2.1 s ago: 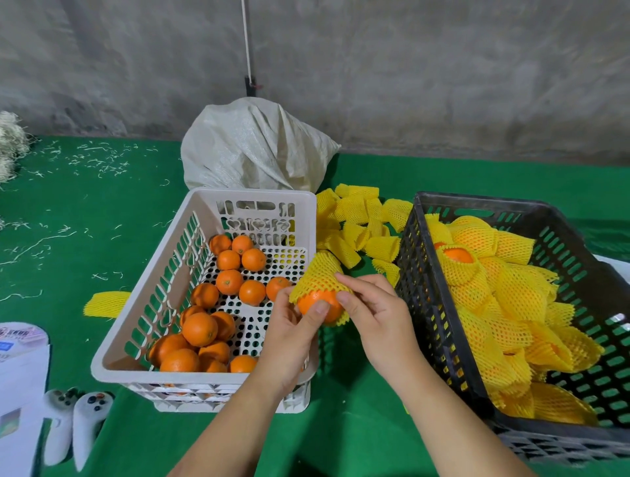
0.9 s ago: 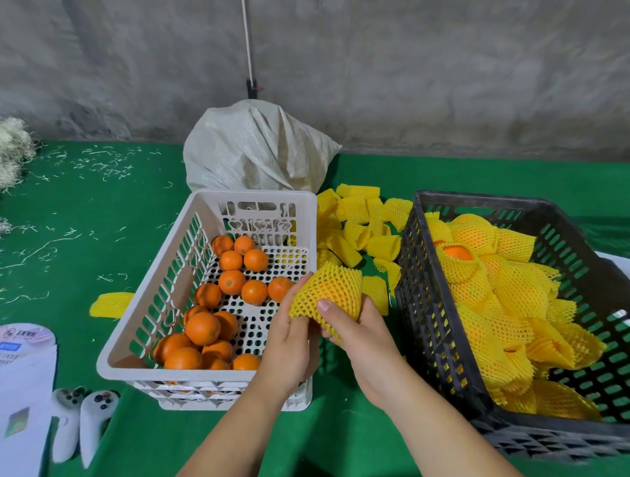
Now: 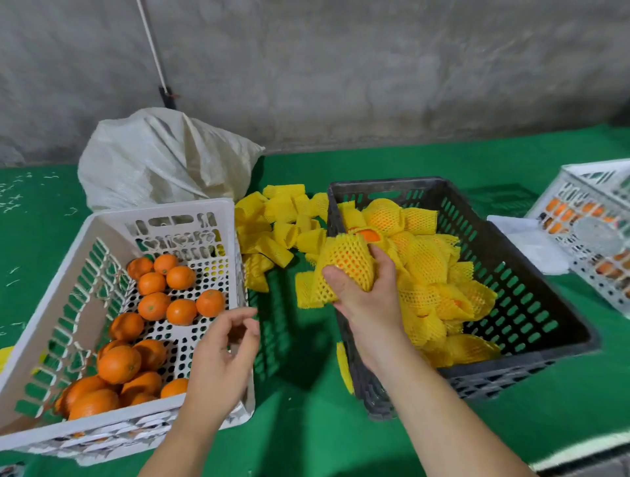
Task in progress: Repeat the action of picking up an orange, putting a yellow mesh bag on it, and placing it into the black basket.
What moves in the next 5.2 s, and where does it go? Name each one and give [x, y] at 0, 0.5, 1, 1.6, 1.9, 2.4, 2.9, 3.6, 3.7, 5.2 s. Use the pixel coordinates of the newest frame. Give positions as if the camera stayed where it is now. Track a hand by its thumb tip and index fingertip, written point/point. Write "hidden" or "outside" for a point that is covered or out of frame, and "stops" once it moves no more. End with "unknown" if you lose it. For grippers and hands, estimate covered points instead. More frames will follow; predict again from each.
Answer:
orange: [346, 267] [429, 260] stops
yellow foam mesh sleeve: [345, 267] [429, 258] stops
orange: [211, 303] [211, 303] [211, 303] [217, 302] [212, 299] [227, 279] [274, 294] [271, 297] [265, 297] [264, 281]
yellow foam mesh sleeve: [308, 290] [308, 290] [308, 290] [306, 282] [304, 279] [255, 267] [288, 266] [274, 258] [272, 259] [261, 275]
left hand: [256, 323]/[258, 312] [243, 304]/[240, 300] [224, 309]/[218, 288] [212, 318]/[211, 286] [213, 303]/[203, 289] [235, 274]/[228, 267] [281, 286]/[271, 277] [287, 292]/[267, 279] [280, 289]/[247, 275] [277, 286]/[265, 269]
right hand: [322, 269]/[364, 240] [404, 294]/[418, 249] [284, 318]/[285, 297] [309, 314]/[302, 304] [310, 310]/[304, 303] [257, 249]/[260, 240] [304, 254]/[303, 254] [283, 274]/[280, 273] [282, 279]/[280, 278] [281, 291]/[281, 266]

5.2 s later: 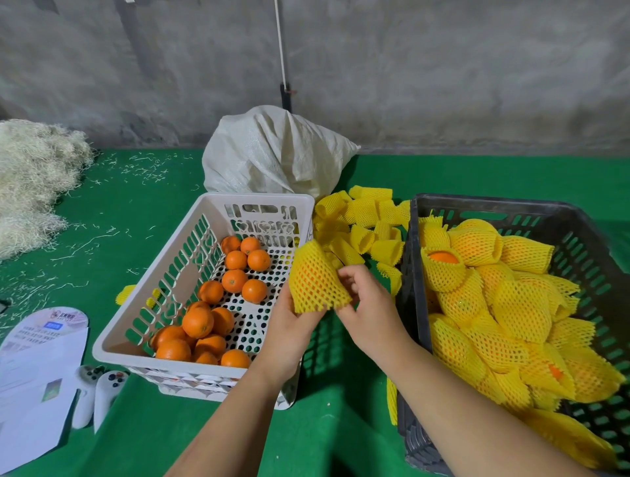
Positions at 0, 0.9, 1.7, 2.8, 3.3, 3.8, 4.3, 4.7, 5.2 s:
orange: [317, 286] [340, 282] [504, 285] hidden hidden hidden [505, 299] stops
yellow foam mesh sleeve: [316, 278] [339, 279] [503, 283] hidden hidden hidden [506, 297] stops
orange: [254, 290] [254, 290] [254, 290] hidden [259, 306] [252, 298] [253, 281] [283, 275] [285, 300]
yellow foam mesh sleeve: [323, 272] [323, 272] [323, 272] hidden hidden hidden [328, 294] [310, 277] [302, 299]
left hand: [327, 294]/[320, 274] [346, 325]/[332, 282] [301, 307]/[297, 287] [254, 311]/[260, 278] [252, 314]/[259, 290] [257, 306]/[255, 282] [260, 290]/[253, 266] [269, 265]/[289, 277] [276, 291]/[292, 311]
right hand: [332, 299]/[336, 275] [314, 303]/[342, 251] [475, 287]/[529, 257] [323, 305]/[326, 285] [322, 302]/[320, 293] [324, 296]/[330, 277] [335, 297]/[329, 286] [305, 265]/[307, 260] [284, 315]/[291, 304]

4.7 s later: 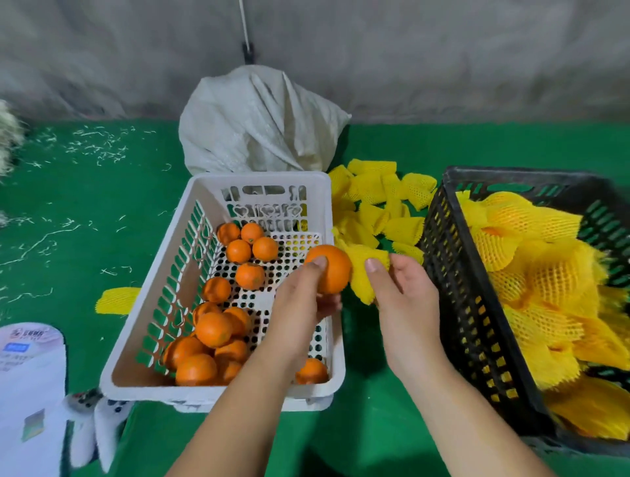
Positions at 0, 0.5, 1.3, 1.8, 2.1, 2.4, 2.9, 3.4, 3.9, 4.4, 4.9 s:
orange: [328, 269] [340, 305] [345, 321] [352, 325] [337, 315] [360, 318] [351, 321] [363, 309] [380, 250] [416, 110] [373, 170]
yellow foam mesh sleeve: [367, 270] [368, 305] [368, 275] [368, 276] [357, 272] [354, 264] [344, 273] [362, 268] [371, 176] [386, 40] [354, 104]
left hand: [320, 261]/[334, 271] [330, 290]/[349, 312] [340, 295]/[354, 299] [366, 315]/[325, 283] [345, 304]/[332, 283] [388, 333]/[348, 280] [377, 319]/[335, 284] [378, 317]/[348, 280] [393, 266]/[337, 191] [440, 193]/[333, 96] [421, 206]/[316, 106]
right hand: [371, 260]/[374, 254] [357, 322]/[364, 309] [365, 299]/[362, 295] [376, 298]/[377, 291] [362, 305]/[363, 295] [372, 288]/[366, 279] [364, 311]/[360, 273] [392, 289]/[385, 277] [430, 227]/[413, 190] [476, 137]/[474, 66] [445, 163]/[426, 138]

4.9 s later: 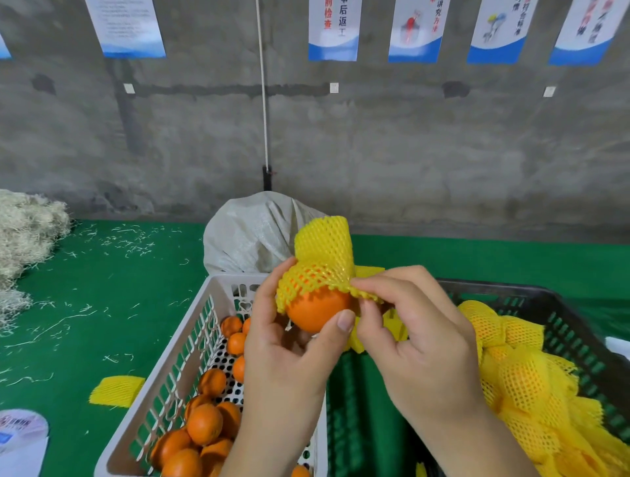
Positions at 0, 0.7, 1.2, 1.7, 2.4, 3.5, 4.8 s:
orange: [320, 303] [326, 306] [337, 312] [325, 318] [321, 320] [382, 343] hidden
yellow foam mesh sleeve: [322, 261] [332, 279] [340, 289] [330, 299] [322, 307] [381, 339] hidden
orange: [249, 471] [249, 471] [249, 471] [249, 471] [249, 471] [249, 471] [263, 470]
left hand: [354, 318]/[303, 260] [347, 319]/[309, 278] [358, 336]/[318, 271] [348, 328]/[303, 297] [336, 322]/[304, 301] [354, 373]/[339, 323] [293, 451]/[293, 437]
right hand: [369, 294]/[360, 279] [381, 315]/[370, 295] [383, 323]/[376, 277] [376, 323]/[368, 298] [369, 334]/[362, 310] [353, 358]/[391, 309] [353, 400]/[356, 348]

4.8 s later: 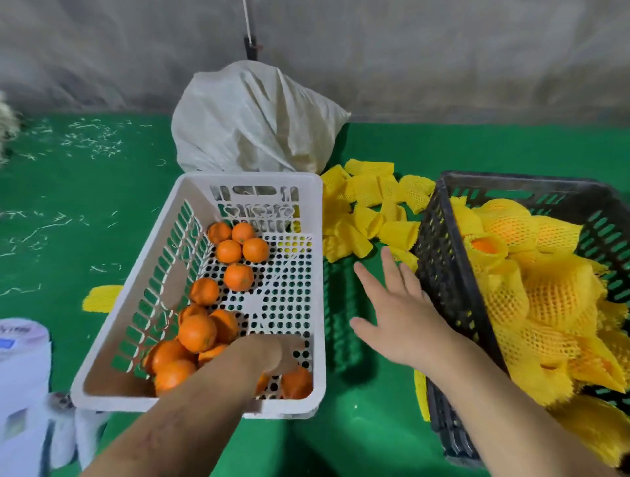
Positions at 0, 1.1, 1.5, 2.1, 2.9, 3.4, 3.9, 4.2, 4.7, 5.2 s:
orange: [256, 380] [280, 267] [313, 320] [317, 329] [305, 308] [318, 318] [322, 315] [315, 314] [322, 313] [310, 300]
yellow foam mesh sleeve: [367, 221] [341, 243] [352, 276] [350, 278] [318, 289] [317, 295] [326, 299] [317, 297] [323, 293] [310, 294]
left hand: [290, 356]/[290, 341] [296, 265]/[288, 250] [317, 323]/[332, 294] [322, 315]/[324, 298] [309, 317]/[308, 280] [329, 319]/[315, 292] [328, 326]/[318, 292] [328, 322]/[311, 296] [335, 327]/[308, 292] [321, 325]/[290, 291]
right hand: [353, 314]/[358, 258] [341, 256]/[341, 236] [357, 288]/[377, 270] [344, 296]/[339, 293] [304, 329]/[309, 293] [334, 303]/[325, 267] [358, 293]/[348, 273] [352, 303]/[341, 287] [357, 304]/[349, 275] [312, 343]/[330, 276]

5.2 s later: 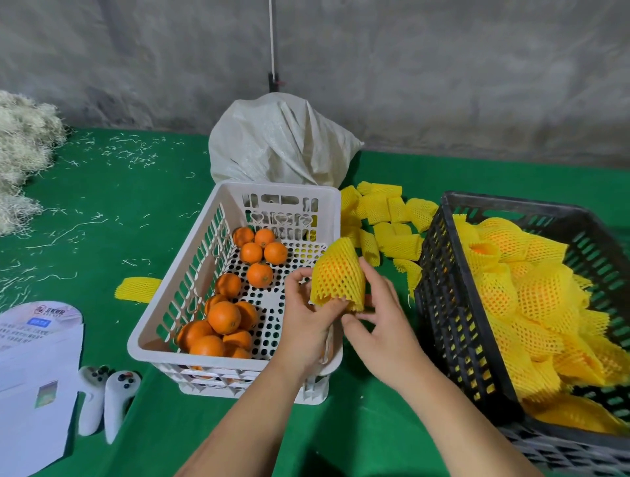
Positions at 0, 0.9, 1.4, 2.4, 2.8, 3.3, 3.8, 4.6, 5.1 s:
orange: [338, 278] [506, 254] [500, 243] [494, 221] stops
yellow foam mesh sleeve: [338, 274] [504, 250] [500, 239] [490, 222] stops
bunch of yellow foam mesh sleeves: [381, 229] [381, 229] [381, 229] [381, 229] [378, 226] [373, 257] [369, 286] [380, 348] [376, 356]
left hand: [345, 302]/[319, 273] [365, 311]/[373, 289] [376, 304]/[382, 284] [379, 257]/[377, 240] [374, 231]/[371, 211] unknown
right hand: [339, 312]/[356, 258] [474, 267]/[515, 231] [459, 265]/[481, 230] [386, 244]/[382, 214] [390, 228]/[397, 218] unknown

